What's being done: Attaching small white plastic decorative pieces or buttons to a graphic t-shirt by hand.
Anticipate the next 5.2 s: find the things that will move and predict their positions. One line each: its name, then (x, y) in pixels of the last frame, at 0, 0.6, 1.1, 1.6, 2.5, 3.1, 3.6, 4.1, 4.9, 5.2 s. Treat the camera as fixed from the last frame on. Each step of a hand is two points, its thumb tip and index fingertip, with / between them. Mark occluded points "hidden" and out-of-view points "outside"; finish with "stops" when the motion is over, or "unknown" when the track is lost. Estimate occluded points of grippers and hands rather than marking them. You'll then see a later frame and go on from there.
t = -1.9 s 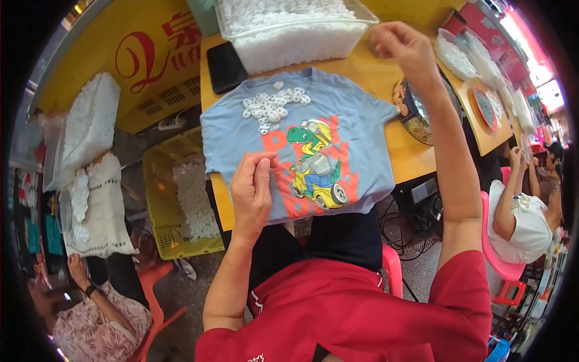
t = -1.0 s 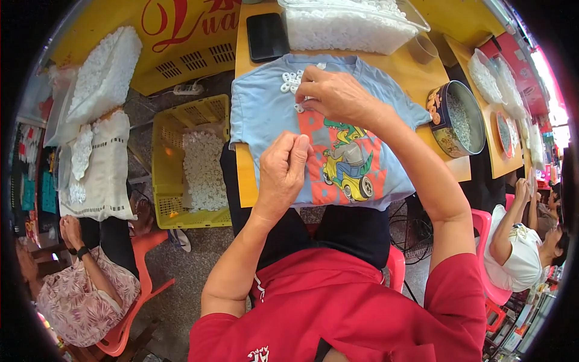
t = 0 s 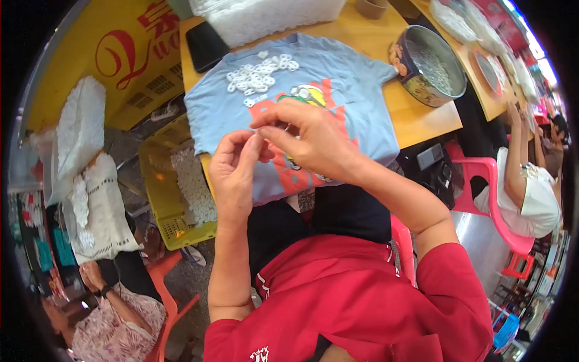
small white plastic insert: (255, 131) (266, 138) (256, 145) (257, 149) (257, 149) (260, 147) (268, 137) stops
tiny metal spring: hidden hidden hidden hidden hidden hidden (283, 125) (272, 134) stops
left hand: (256, 138)/(257, 135) (261, 141)/(262, 136) (250, 146)/(251, 142) (253, 149)/(252, 145) (253, 150)/(251, 145) (255, 149)/(255, 144) (261, 140)/(262, 135) stops
right hand: (267, 131)/(260, 123) (329, 100)/(328, 92) (367, 106)/(366, 99) (363, 105)/(364, 99) (364, 93)/(359, 85) (341, 81)/(338, 73) (296, 123)/(290, 119) (281, 130)/(276, 122) (280, 130)/(276, 117) (279, 130)/(275, 117)

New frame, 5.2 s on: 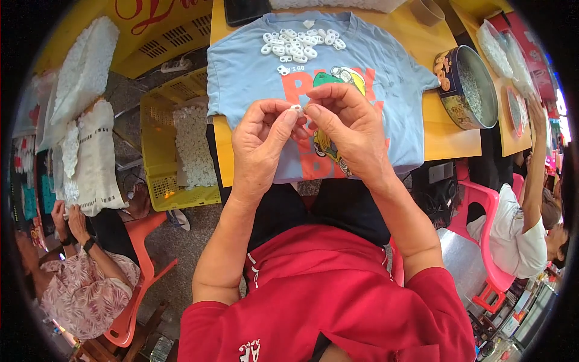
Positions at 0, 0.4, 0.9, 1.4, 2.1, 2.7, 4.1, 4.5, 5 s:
small white plastic insert: (297, 109) (296, 108) (291, 106) (295, 104) (307, 147) (306, 150) (310, 153) (292, 133) (303, 149)
left hand: (290, 114)/(293, 107) (291, 114)/(290, 107) (290, 112)/(289, 108) (288, 106)/(291, 104) (305, 152)/(311, 151) (299, 153)/(303, 148) (300, 153)/(305, 154) (278, 123)/(285, 147) (290, 140)/(302, 153)
right hand: (314, 109)/(311, 93) (310, 112)/(308, 94) (304, 111)/(303, 90) (312, 108)/(311, 97) (315, 151)/(326, 136) (310, 159)/(317, 149) (313, 161)/(318, 160) (324, 126)/(324, 131) (312, 151)/(318, 149)

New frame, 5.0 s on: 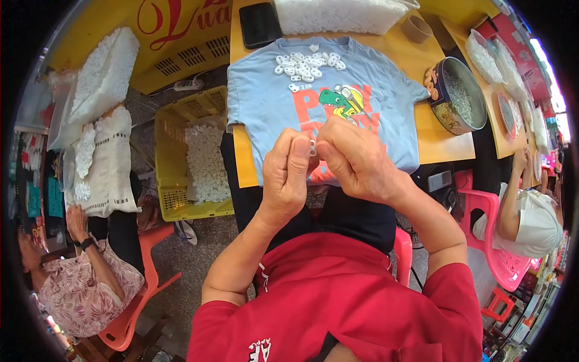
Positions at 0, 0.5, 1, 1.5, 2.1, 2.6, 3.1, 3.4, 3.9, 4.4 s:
small white plastic insert: (312, 148) (313, 142) (277, 125) (284, 125) (288, 132) (290, 134) (290, 136) (295, 137) stops
white oval two-hole plastic shell: hidden hidden hidden hidden (302, 108) (303, 123) (312, 120) (310, 125) (309, 129) (302, 132)
left hand: (302, 139)/(311, 152) (306, 137)/(313, 149) (268, 120)/(280, 137) (273, 119)/(285, 138) (276, 127)/(290, 144) (275, 131)/(290, 146) (274, 132)/(296, 131) (280, 133)/(299, 137) (284, 132)/(300, 141) (289, 132)/(302, 140)
right hand: (320, 149)/(324, 148) (318, 141)/(322, 143) (288, 68)/(288, 66) (281, 72)/(280, 64) (314, 102)/(300, 97) (318, 123)/(305, 113) (316, 125)/(303, 115) (320, 124)/(308, 112) (318, 132)/(310, 121) (309, 138)/(303, 123)

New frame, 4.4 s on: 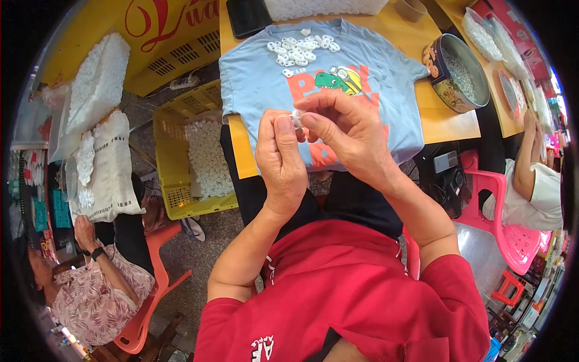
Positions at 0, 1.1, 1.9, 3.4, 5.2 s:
white oval two-hole plastic shell: (299, 117) (291, 121) (295, 129) hidden hidden
left hand: (285, 117)/(299, 125) (277, 125)/(287, 138) (281, 135)/(314, 95) (301, 110)/(314, 96) (311, 128)/(308, 118)
right hand: (306, 122)/(299, 107) (300, 127)/(291, 114) (311, 121)/(293, 115) (283, 47)/(277, 40) (378, 104)/(376, 98)

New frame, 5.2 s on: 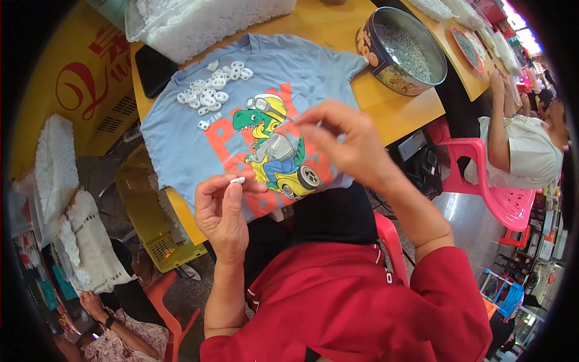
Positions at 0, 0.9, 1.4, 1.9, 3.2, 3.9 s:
small white plastic insert: (238, 181) (247, 188) (246, 188) hidden (249, 180) (229, 172)
left hand: (238, 185)/(231, 176) (246, 193)/(238, 182) (246, 193)/(238, 182) unknown
right hand: (305, 132)/(302, 124) (331, 102)/(334, 98) (337, 91)/(336, 86) (325, 107)/(321, 99) (329, 105)/(331, 99) (302, 136)/(287, 122)

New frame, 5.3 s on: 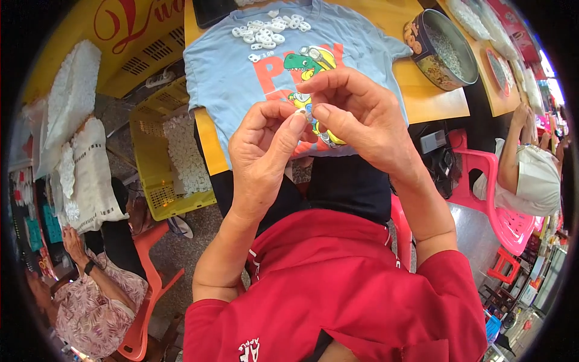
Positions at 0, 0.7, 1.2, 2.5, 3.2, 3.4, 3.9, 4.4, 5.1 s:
small white plastic insert: (301, 112) (295, 104) (291, 103) (278, 113) (291, 124) (292, 125) (273, 106) (247, 99) (250, 104)
left hand: (297, 120)/(296, 112) (291, 111)/(292, 106) (286, 108)/(290, 105) (263, 106)/(277, 116) (279, 119)/(289, 131) (282, 126)/(292, 133) (265, 104)/(278, 115) (237, 98)/(248, 103) (236, 102)/(252, 105)
right hand: (321, 111)/(306, 88) (308, 111)/(298, 97) (311, 112)/(303, 99) (300, 109)/(301, 111) (300, 123)/(310, 118) (298, 130)/(312, 126) (278, 105)/(285, 108) (272, 35)/(279, 30) (272, 70)/(261, 64)

